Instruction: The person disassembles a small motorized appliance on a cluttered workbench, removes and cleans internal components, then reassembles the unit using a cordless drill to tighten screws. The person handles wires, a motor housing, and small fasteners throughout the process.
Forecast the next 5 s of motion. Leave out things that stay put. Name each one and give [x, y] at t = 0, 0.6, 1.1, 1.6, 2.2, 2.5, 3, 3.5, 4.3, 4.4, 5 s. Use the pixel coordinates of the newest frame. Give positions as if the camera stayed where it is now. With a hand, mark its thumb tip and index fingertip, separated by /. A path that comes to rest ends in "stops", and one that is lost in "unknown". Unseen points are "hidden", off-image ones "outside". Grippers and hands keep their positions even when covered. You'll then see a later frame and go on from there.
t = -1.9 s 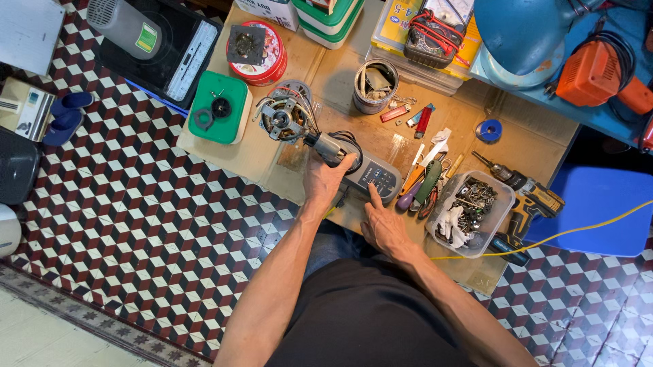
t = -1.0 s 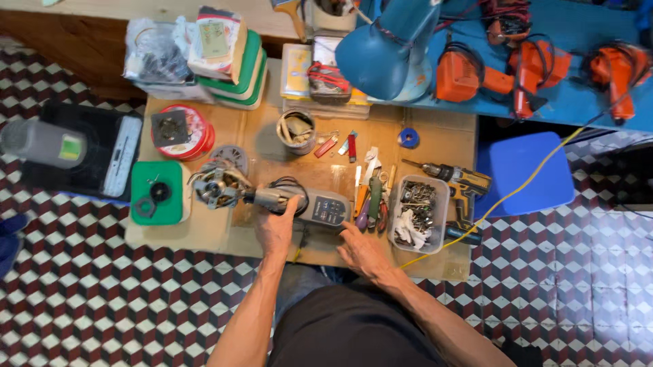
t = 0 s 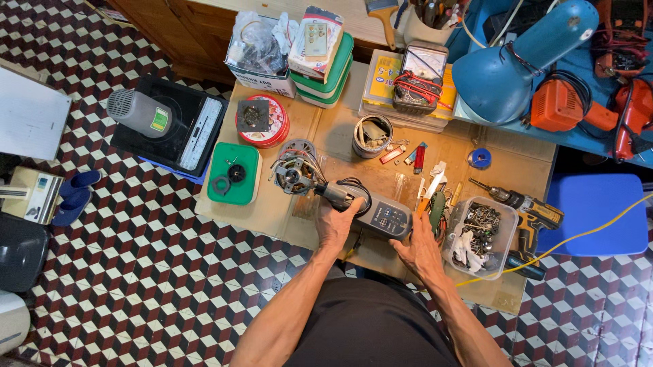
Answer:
gray fan stand with exposed motor: [337, 196] [312, 170] [356, 172] [359, 167] stops
yellow and black power cord: [561, 245] [561, 245] [561, 245] [561, 245] [561, 245] [561, 245] [561, 245] outside outside outside [618, 274]
left hand: [361, 199]/[337, 184] [331, 187]/[311, 175] [363, 197]/[351, 178] [370, 190]/[362, 167] [382, 185]/[379, 166] [443, 220]/[442, 225] [623, 216]/[629, 190] outside outside outside outside
right hand: [391, 243]/[414, 211] [351, 270]/[365, 238] [388, 274]/[402, 253] [387, 300]/[398, 281] [394, 277]/[401, 266] [449, 258]/[446, 250] outside outside outside outside outside

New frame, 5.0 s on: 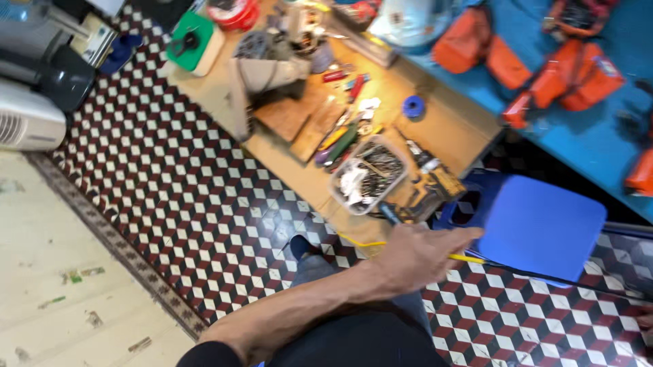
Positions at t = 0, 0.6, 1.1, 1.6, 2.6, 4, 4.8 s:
yellow and black power cord: [480, 261] [314, 235] [298, 163] [324, 141] [332, 131] [335, 148] [337, 151]
left hand: [461, 263]/[478, 232] [256, 248]/[270, 220] [267, 144]/[283, 144] [302, 111]/[311, 114] [330, 76]/[336, 88] [337, 83]/[340, 97] [332, 122]/[335, 136]
right hand: [599, 260]/[601, 268] [294, 190]/[300, 177] [277, 161]/[270, 136] [309, 113]/[313, 116] [327, 92]/[333, 94] [343, 117]/[336, 120] [321, 127]/[324, 131]

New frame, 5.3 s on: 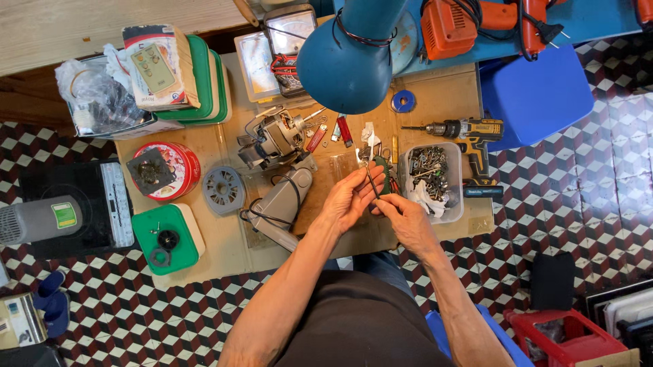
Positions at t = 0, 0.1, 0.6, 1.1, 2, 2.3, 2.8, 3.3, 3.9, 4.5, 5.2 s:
gray fan stand with exposed motor: [292, 178] [292, 178] [292, 178] [292, 178] [292, 178] [292, 178] [291, 176] [294, 174] [291, 176] [292, 176] [308, 187]
yellow and black power cord: [375, 192] [378, 198] [443, 224] hidden hidden hidden hidden hidden hidden hidden hidden
yellow and black cordless drill: [474, 135] [474, 135] [474, 135] [474, 135] [505, 138] [510, 175] [393, 194] [446, 177] [450, 169] stops
left hand: [361, 169]/[373, 164] [363, 169]/[374, 165] [348, 183]/[355, 182] [326, 187]/[344, 190] [266, 238]/[267, 226] [240, 174]/[230, 169] [268, 159]/[270, 149] [268, 161]/[269, 150] [259, 156]/[261, 148] [262, 154]/[264, 149] [275, 196]/[277, 181]
right hand: [380, 203]/[375, 203] [381, 203]/[373, 207] [450, 193]/[440, 194] [523, 204]/[537, 199] [488, 159]/[494, 156] [489, 198]/[496, 192] [380, 212]/[386, 210] [425, 196]/[435, 192] [440, 193]/[464, 185] [291, 190]/[305, 190] [312, 206]/[333, 189]

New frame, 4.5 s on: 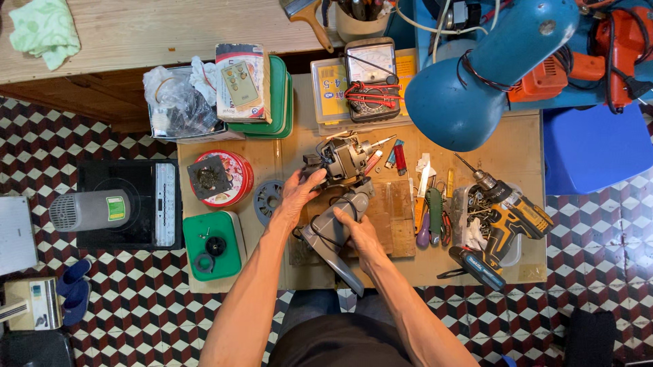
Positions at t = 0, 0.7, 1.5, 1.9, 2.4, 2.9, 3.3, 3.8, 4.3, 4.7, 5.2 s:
gray fan stand with exposed motor: [347, 199] [369, 213] [376, 248] [372, 250] [377, 248] [377, 248] [377, 248] [371, 246] [368, 247] [368, 248] [377, 253]
left hand: [320, 174]/[317, 168] [333, 217]/[331, 202] [346, 257]/[345, 261] [333, 262]/[318, 271] [361, 197]/[353, 199] [356, 201]/[349, 194] stops
right hand: [339, 212]/[349, 213] [364, 231]/[384, 216] [375, 262]/[400, 236] [370, 261]/[395, 237] [412, 240]/[420, 230] [425, 185]/[420, 179] [392, 204]/[391, 204] [377, 224]/[381, 216] [377, 225]/[379, 218] [377, 225]/[379, 218] [394, 213]/[394, 207]

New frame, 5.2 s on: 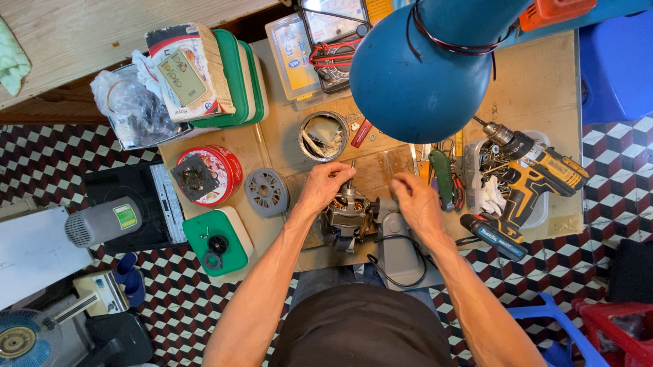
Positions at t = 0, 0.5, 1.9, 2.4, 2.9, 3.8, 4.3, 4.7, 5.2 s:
thin metal hand tool: hidden hidden hidden [424, 174] [411, 188] [404, 223] [410, 225] [407, 200] [406, 191]
small pale pin-like part: hidden hidden hidden [410, 153] [406, 162] [398, 168] [402, 171] [405, 170] [408, 166]
left hand: [352, 173]/[350, 170] [354, 174]/[352, 170] [354, 176]/[348, 162] [410, 164]/[414, 156] [393, 170]/[397, 164] [387, 177]/[395, 170] [396, 181]/[407, 174] [395, 176]/[408, 173] [398, 168]/[408, 166]
right hand: [396, 183]/[397, 175] [429, 113]/[432, 112] [433, 142]/[435, 142] [415, 171]/[418, 167] [399, 184]/[405, 182] [397, 191]/[397, 192] [410, 193]/[406, 196] [408, 193]/[406, 196] [399, 190]/[404, 193]

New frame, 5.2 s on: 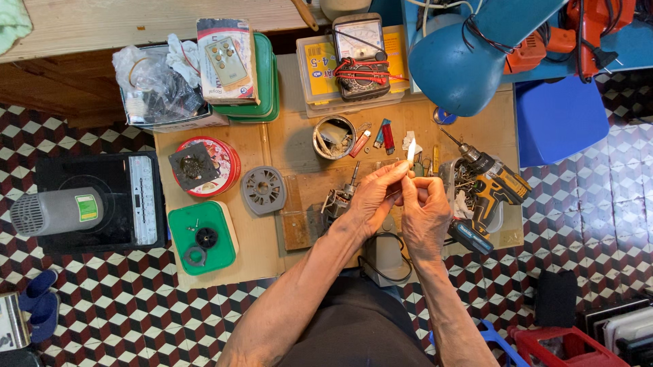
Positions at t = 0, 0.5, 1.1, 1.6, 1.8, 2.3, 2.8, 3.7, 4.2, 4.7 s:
thin metal hand tool: [410, 181] [412, 178] [404, 178] [409, 172] [413, 170] [411, 167] [417, 165] [420, 169] [423, 171] [412, 171]
small pale pin-like part: [408, 165] [412, 163] [400, 146] [410, 144] [413, 145] [413, 141] [414, 138] [420, 142] [423, 143] [412, 146]
left hand: [401, 166]/[407, 167] [402, 164]/[407, 160] [394, 151]/[400, 148] [402, 151]/[409, 147] [405, 149]/[413, 147] [405, 142]/[411, 145] [401, 139]/[416, 141] [410, 147]/[420, 144] [412, 150]/[423, 144] [401, 152]/[410, 147]
right hand: [406, 180]/[408, 184] [409, 175]/[415, 179] [400, 182]/[399, 183] [406, 185]/[408, 171] [411, 184]/[415, 168] [411, 184]/[413, 169] [418, 181]/[404, 175] [418, 186]/[411, 176] [419, 187]/[411, 181] [411, 186]/[414, 173]

